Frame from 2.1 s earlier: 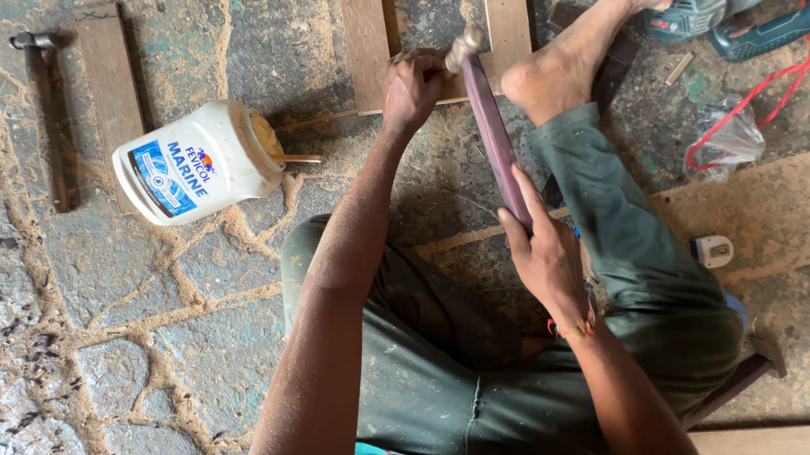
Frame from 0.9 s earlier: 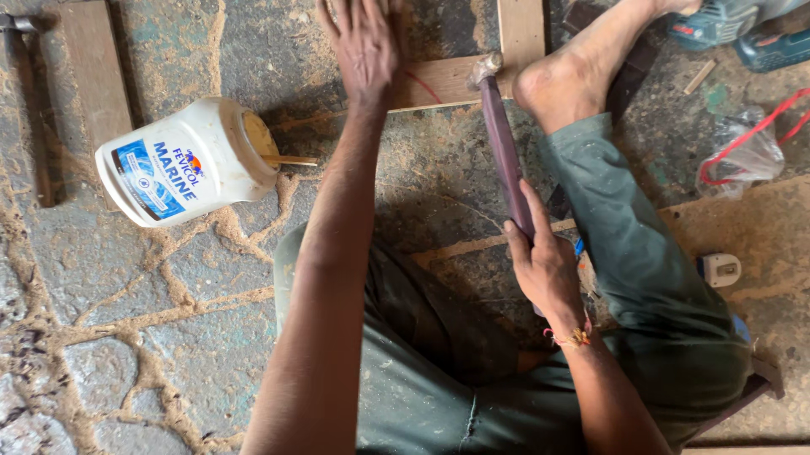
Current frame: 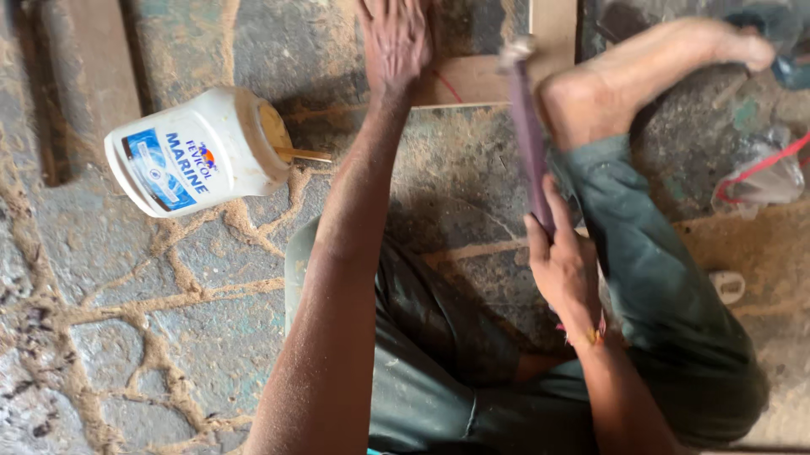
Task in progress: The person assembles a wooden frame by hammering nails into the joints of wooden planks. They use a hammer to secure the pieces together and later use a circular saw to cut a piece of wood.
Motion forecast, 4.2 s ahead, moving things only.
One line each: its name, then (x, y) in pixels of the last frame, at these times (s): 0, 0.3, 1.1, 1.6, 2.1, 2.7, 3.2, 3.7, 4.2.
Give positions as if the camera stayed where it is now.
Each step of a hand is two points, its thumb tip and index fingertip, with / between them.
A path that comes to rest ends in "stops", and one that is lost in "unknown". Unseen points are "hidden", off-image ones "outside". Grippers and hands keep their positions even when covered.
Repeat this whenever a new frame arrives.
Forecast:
hammer with long purple handle: (529, 139) (508, 145) (522, 137) (555, 134) (528, 141) (653, 361) outside (806, 443) hidden
rectangular wooden frame: (475, 44) (470, 43) (456, 42) (461, 44) (456, 49) (445, 163) (445, 163) (445, 163) outside
left hand: (417, 21)/outside (418, 19)/outside outside outside outside outside unknown
right hand: (526, 219)/(549, 178) (527, 221)/(553, 183) (521, 213)/(547, 180) (525, 216)/(561, 187) (507, 228)/(541, 200) (618, 384)/(623, 329) outside (805, 306)/(783, 304) outside

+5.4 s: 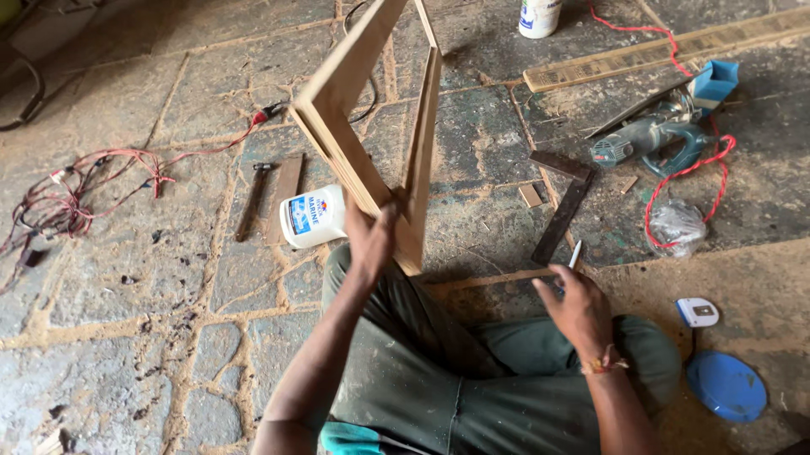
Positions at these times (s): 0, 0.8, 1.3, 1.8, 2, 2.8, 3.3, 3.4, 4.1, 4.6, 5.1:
rectangular wooden frame: (386, 126) (459, 141) (507, 105) (466, 90) (431, 88) (427, 104) (444, 114) (443, 116) (437, 131) (436, 148) (452, 165)
left hand: (396, 200)/(385, 185) (503, 283)/(466, 215) (448, 124)/(414, 77) (397, 85)/(387, 60) (379, 65)/(370, 51) (382, 128)/(376, 137) (395, 124)/(394, 150) (397, 132)/(396, 161) (410, 152)/(404, 167) (439, 204)/(434, 188) (462, 237)/(450, 212)
right hand: (532, 283)/(549, 266) (461, 311)/(481, 297) (606, 194)/(634, 182) (623, 92)/(656, 78) (615, 63)/(649, 49) (477, 109)/(482, 113) (504, 108)/(510, 137) (500, 120)/(510, 149) (474, 151)/(493, 164) (510, 206)/(529, 207) (519, 260)/(533, 258)

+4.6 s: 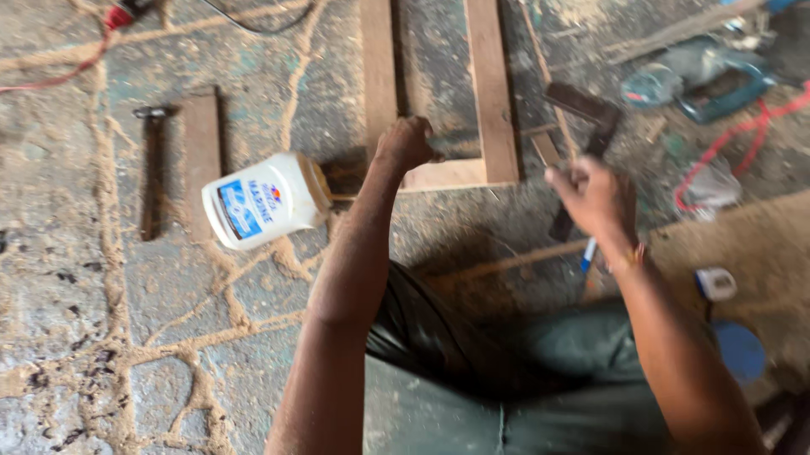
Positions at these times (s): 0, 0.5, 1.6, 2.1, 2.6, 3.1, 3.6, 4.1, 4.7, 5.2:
rectangular wooden frame: (437, 82) (462, 112) stops
short plywood strip: (201, 154) (201, 154) (201, 154) (201, 154) (201, 154) (201, 154) (208, 134) (169, 146) (374, 166) (459, 181)
left hand: (439, 161)/(426, 133) (466, 196)/(446, 160) (416, 86)/(423, 104) (455, 108)/(453, 112) (489, 209)/(476, 197) (202, 132)/(189, 144) (214, 163)/(189, 164) (159, 143)/(155, 150) (403, 227)/(413, 197) (474, 259)/(474, 232)
right hand: (547, 176)/(568, 171) (552, 241)/(567, 234) (487, 236)/(477, 225) (535, 219)/(538, 210) (651, 192)/(672, 185) (463, 240)/(456, 234) (511, 213)/(513, 208) (560, 207)/(570, 202) (587, 244)/(588, 234) (535, 285)/(535, 263)

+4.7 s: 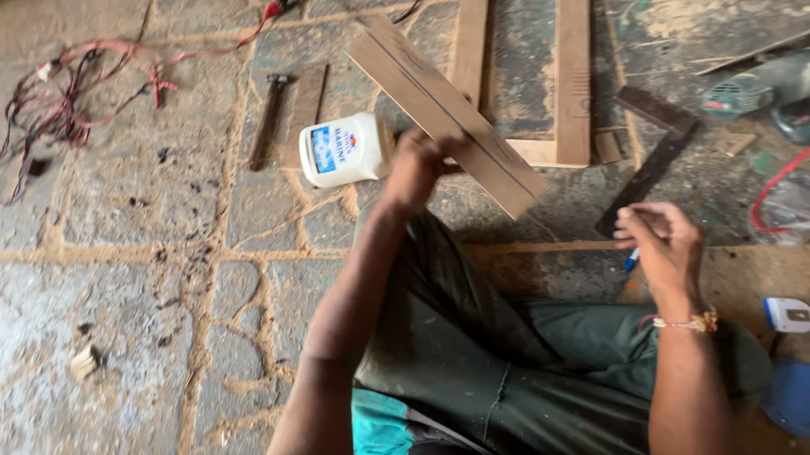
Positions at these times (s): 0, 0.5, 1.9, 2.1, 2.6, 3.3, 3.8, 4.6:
short plywood strip: (443, 116) (526, 154) (588, 194) (592, 188) (565, 183) (202, 306) stops
short plywood strip: (305, 109) (305, 109) (305, 109) (299, 98) (256, 81) (210, 88) (668, 214) (650, 193)
left hand: (450, 139)/(464, 123) (508, 193)/(512, 171) (289, 138)/(269, 121) (300, 161)/(279, 158) (252, 129)/(242, 131) (225, 166)/(218, 155) (481, 160)/(504, 175) (505, 184)/(511, 185)
right hand: (627, 216)/(631, 210) (563, 237)/(568, 221) (586, 208)/(610, 179) (587, 204)/(614, 177) (569, 195)/(597, 165) (428, 196)/(445, 133) (704, 218)/(710, 197) (691, 209)/(681, 210)

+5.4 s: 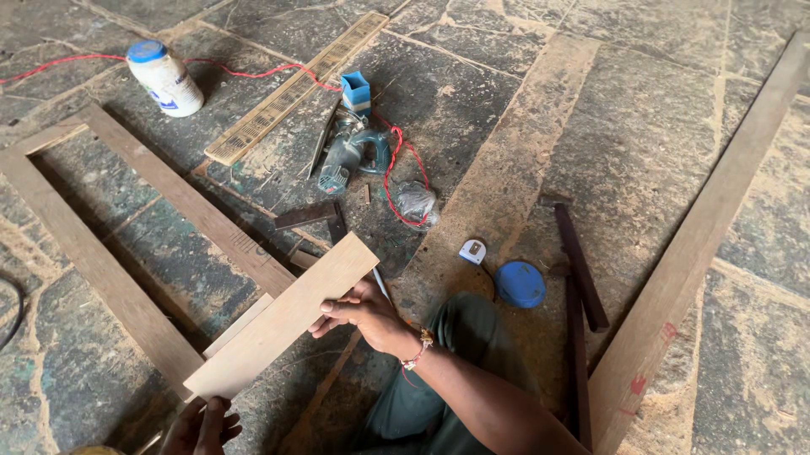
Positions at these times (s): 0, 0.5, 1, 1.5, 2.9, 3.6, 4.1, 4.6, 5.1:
short plywood strip: (283, 318) (286, 317) (287, 317) (282, 310) (267, 315) (262, 323) stops
dark metal try square: (329, 217) (329, 217) (329, 217) (329, 217) (329, 217) (356, 247) (329, 231) (315, 310) (359, 317)
left hand: (213, 399)/(212, 394) (214, 398)/(211, 394) (214, 398)/(211, 396) (216, 382)/(212, 384) (265, 347)/(248, 306) (268, 348)/(252, 317) (247, 302)/(211, 284) (245, 374)/(288, 341) (339, 387)/(322, 347)
right hand: (326, 304)/(317, 299) (329, 304)/(320, 298) (330, 306)/(322, 301) (324, 296)/(316, 298) (356, 274)/(378, 259) (350, 273)/(363, 265) (345, 264)/(355, 247) (353, 265)/(363, 252) (341, 233)/(333, 232)

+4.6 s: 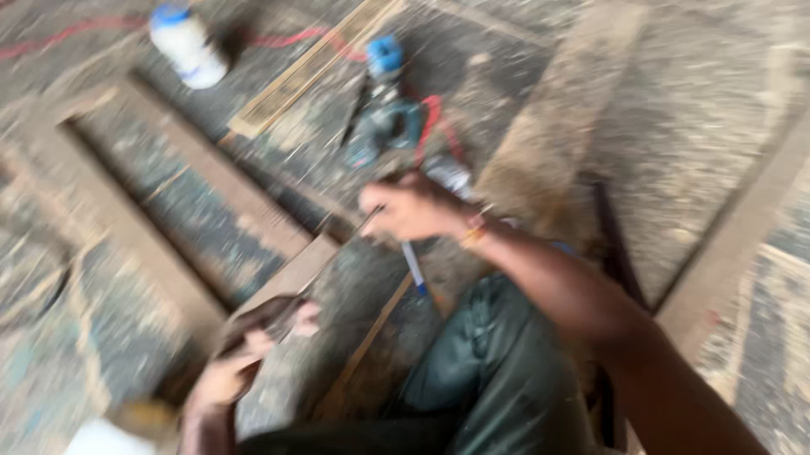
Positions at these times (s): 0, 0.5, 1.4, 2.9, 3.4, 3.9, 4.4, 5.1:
short plywood strip: (281, 288) (281, 288) (295, 304) (297, 279) (301, 274) (298, 286) stops
dark metal try square: (329, 272) (266, 245) (293, 238) (311, 189) (312, 186) (312, 192) (287, 198) (273, 225)
teal circular saw: (380, 123) (380, 123) (380, 123) (380, 123) (380, 123) (380, 123) (380, 123) (328, 155)
left hand: (262, 338)/(304, 304) (357, 348)/(338, 308) (340, 301)/(321, 290) (347, 285)/(335, 243) (342, 286)/(333, 243) (342, 289)/(337, 245) (335, 297)/(334, 254) (346, 301)/(343, 262)
right hand: (367, 224)/(377, 210) (353, 192)/(344, 190) (345, 263)/(342, 250) (357, 247)/(368, 226) (356, 250)/(367, 223) (380, 196)/(383, 188) (446, 100)/(439, 111) (399, 97)/(391, 116)

